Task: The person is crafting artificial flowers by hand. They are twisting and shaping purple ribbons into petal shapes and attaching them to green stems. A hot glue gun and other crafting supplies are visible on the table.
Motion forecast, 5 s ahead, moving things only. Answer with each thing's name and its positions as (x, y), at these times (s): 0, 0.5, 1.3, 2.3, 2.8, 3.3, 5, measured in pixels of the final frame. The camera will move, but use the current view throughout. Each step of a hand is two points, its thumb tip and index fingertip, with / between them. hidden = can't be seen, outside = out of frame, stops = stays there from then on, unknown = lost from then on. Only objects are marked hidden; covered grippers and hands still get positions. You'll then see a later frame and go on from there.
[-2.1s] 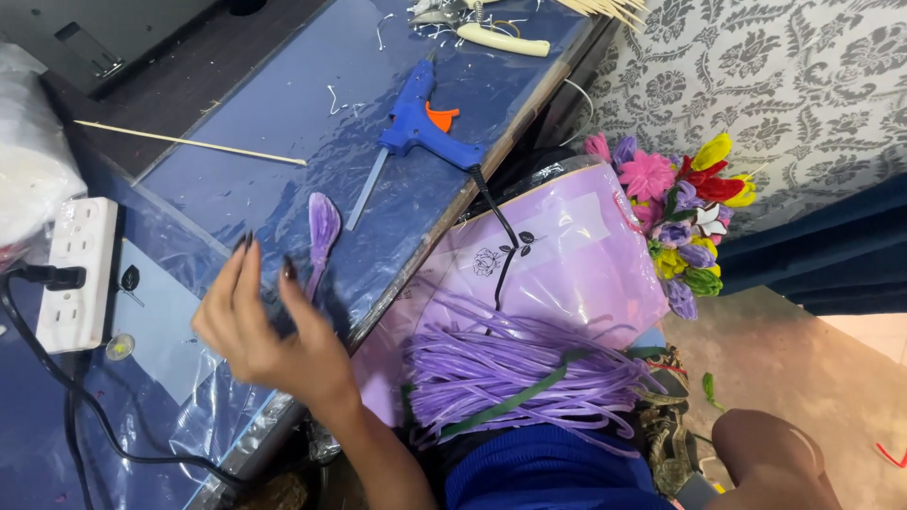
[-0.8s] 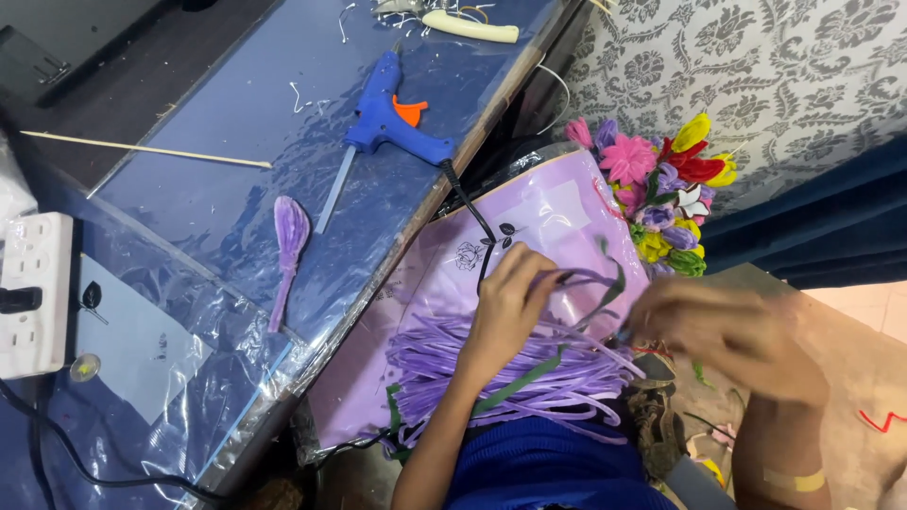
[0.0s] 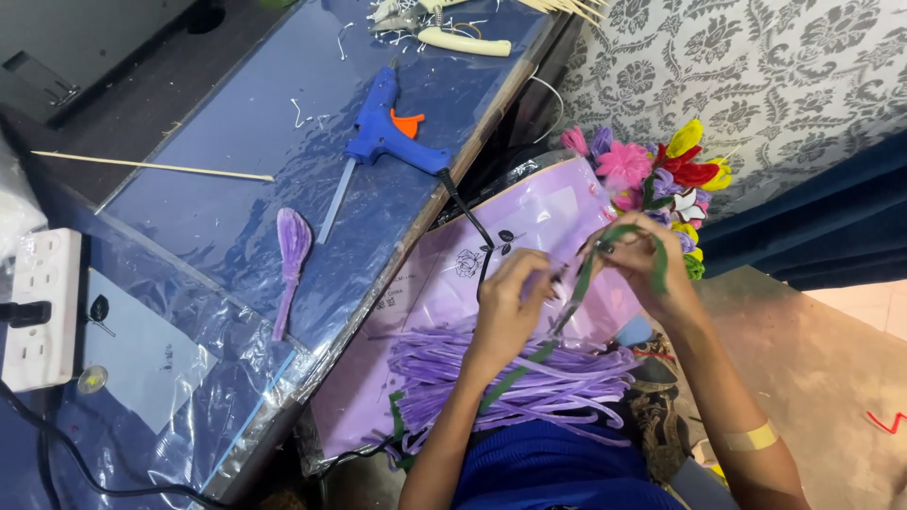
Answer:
purple pipe cleaner strands: (574, 264) (599, 242) (603, 254) (611, 264) (630, 281) (632, 288) (842, 182)
green floral tape strip: (556, 331) (591, 330) stops
left hand: (550, 277)/(550, 278) (559, 282)/(562, 291) (559, 285)/(559, 295) (559, 298)/(558, 313) (581, 314)/(573, 319) (588, 310)/(586, 319) (513, 266)/(517, 263)
right hand: (593, 247)/(611, 241) (645, 258)/(633, 221) (687, 232)/(678, 232) (659, 267)/(664, 224) (678, 277)/(685, 247) (694, 270)/(702, 251) outside/(899, 206)

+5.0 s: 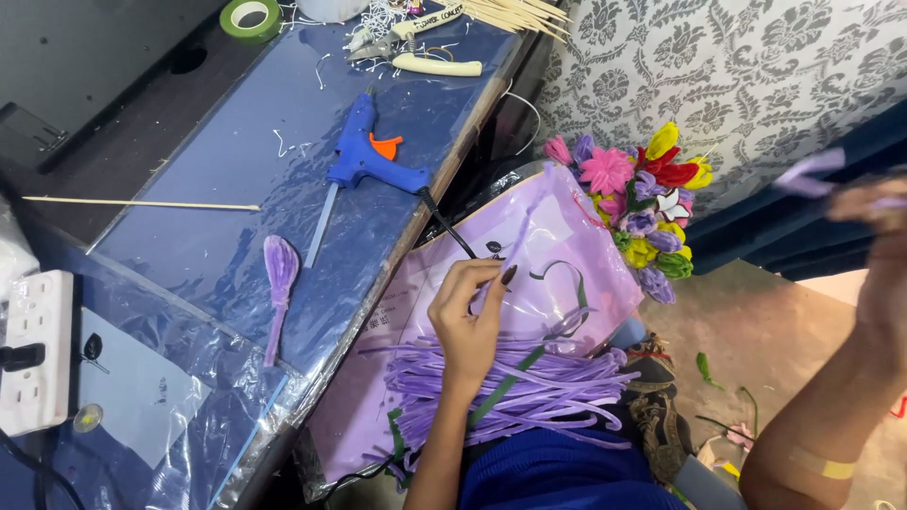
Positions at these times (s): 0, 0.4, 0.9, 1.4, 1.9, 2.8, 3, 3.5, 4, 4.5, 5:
purple pipe cleaner strands: (811, 173) (606, 279) (621, 270) (647, 255) (578, 254) (553, 262) (567, 258) (633, 297) (633, 286) (613, 283) (605, 286)
left hand: (500, 276)/(503, 273) (553, 303)/(554, 302) (584, 316)/(583, 310) (580, 319)/(580, 323) (567, 224)/(583, 220) (496, 157)/(520, 139) (498, 164)/(535, 161) (615, 264)/(642, 232) (629, 277)/(636, 251) (616, 274)/(614, 254) (611, 275)/(601, 262)
right hand: (895, 201)/(866, 193) (667, 249)/(667, 235) (661, 261)/(652, 231) (716, 279)/(712, 278) (664, 390)/(644, 371) (632, 408)/(612, 403) (631, 382)/(607, 373) (644, 275)/(650, 265) (640, 274)/(654, 279) (622, 273)/(646, 270) (615, 276)/(638, 254)

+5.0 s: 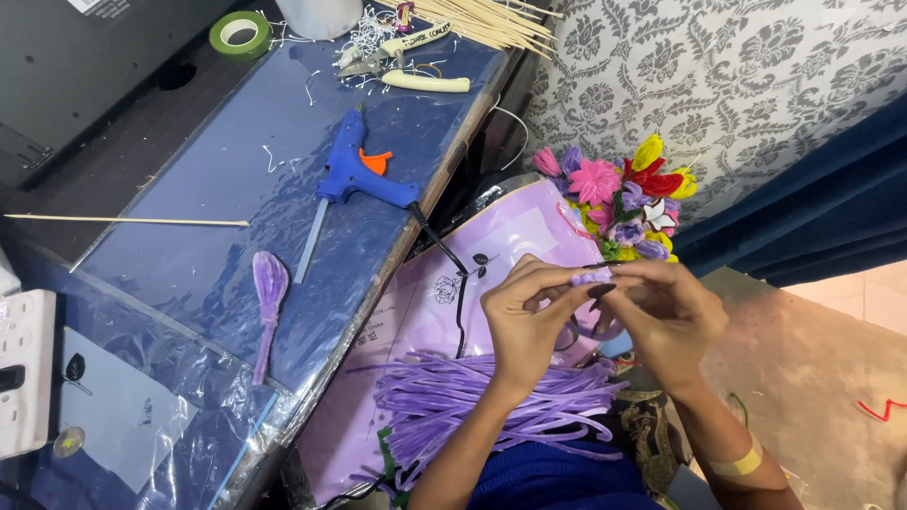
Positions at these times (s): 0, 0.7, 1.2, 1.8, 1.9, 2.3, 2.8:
purple pipe cleaner strands: (590, 295) (587, 300) (567, 305) (562, 288) (561, 285) (566, 283) (549, 279)
left hand: (595, 284)/(585, 272) (592, 287)/(559, 264) (557, 283)/(556, 270) (553, 283)/(548, 285) (555, 282)/(550, 280) (571, 294)/(564, 274) (550, 283)/(552, 275)
right hand: (599, 285)/(620, 264) (577, 291)/(595, 282) (579, 291)/(596, 284) (557, 307)/(576, 302) (557, 303)/(584, 296) (567, 290)/(604, 293) (548, 302)/(561, 279)

